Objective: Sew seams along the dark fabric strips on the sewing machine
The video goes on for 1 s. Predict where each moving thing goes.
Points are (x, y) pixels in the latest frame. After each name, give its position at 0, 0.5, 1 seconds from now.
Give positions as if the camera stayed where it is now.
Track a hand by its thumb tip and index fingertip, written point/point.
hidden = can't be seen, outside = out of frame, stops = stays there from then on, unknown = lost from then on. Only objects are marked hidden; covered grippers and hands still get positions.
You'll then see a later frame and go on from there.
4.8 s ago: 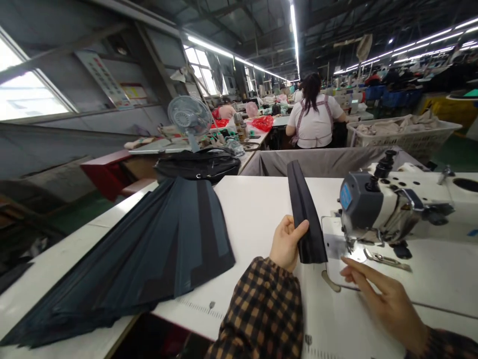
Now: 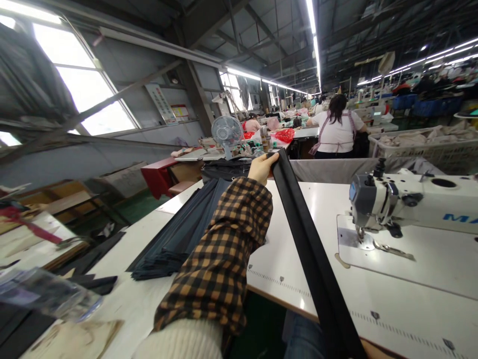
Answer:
long black fabric strip: (312, 254) (320, 252) (336, 249)
left hand: (273, 151)/(277, 152) (310, 208)/(309, 205) (334, 279)/(331, 258)

